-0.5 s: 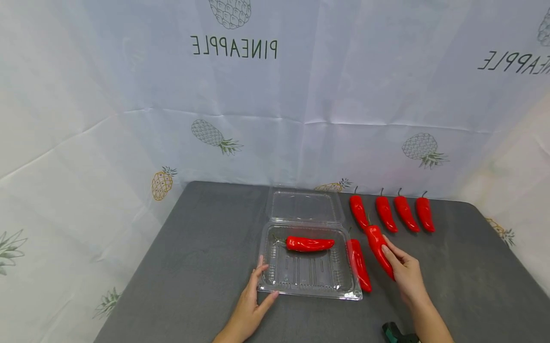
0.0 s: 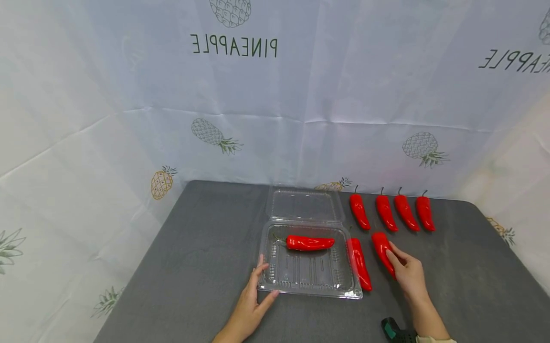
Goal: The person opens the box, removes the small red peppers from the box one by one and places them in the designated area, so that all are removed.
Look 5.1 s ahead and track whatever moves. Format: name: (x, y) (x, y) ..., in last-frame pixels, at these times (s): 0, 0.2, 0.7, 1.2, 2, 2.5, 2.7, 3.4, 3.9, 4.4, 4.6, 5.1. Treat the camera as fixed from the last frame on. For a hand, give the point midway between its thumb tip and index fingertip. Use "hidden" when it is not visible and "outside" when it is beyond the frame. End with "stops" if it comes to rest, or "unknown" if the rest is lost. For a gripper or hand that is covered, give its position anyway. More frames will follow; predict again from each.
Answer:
right hand: (393, 249) (392, 253) (392, 254) (396, 253) (373, 231) (336, 221) (320, 228) (301, 247) (302, 251) (301, 257) (295, 256) (294, 254)

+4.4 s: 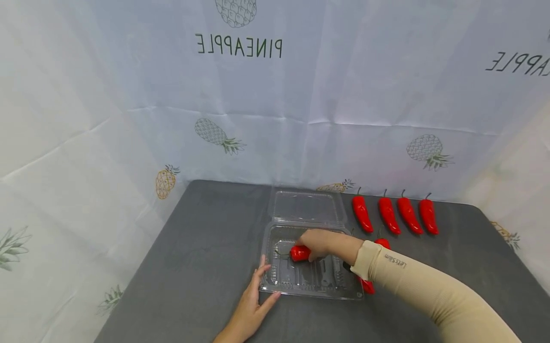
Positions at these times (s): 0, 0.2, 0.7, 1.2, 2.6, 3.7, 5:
small red pepper: (312, 252) (308, 252) (309, 256) (320, 244) (378, 247) (417, 258) hidden
right hand: (303, 259) (298, 257) (297, 256) (311, 242) (382, 241) (426, 251) unknown

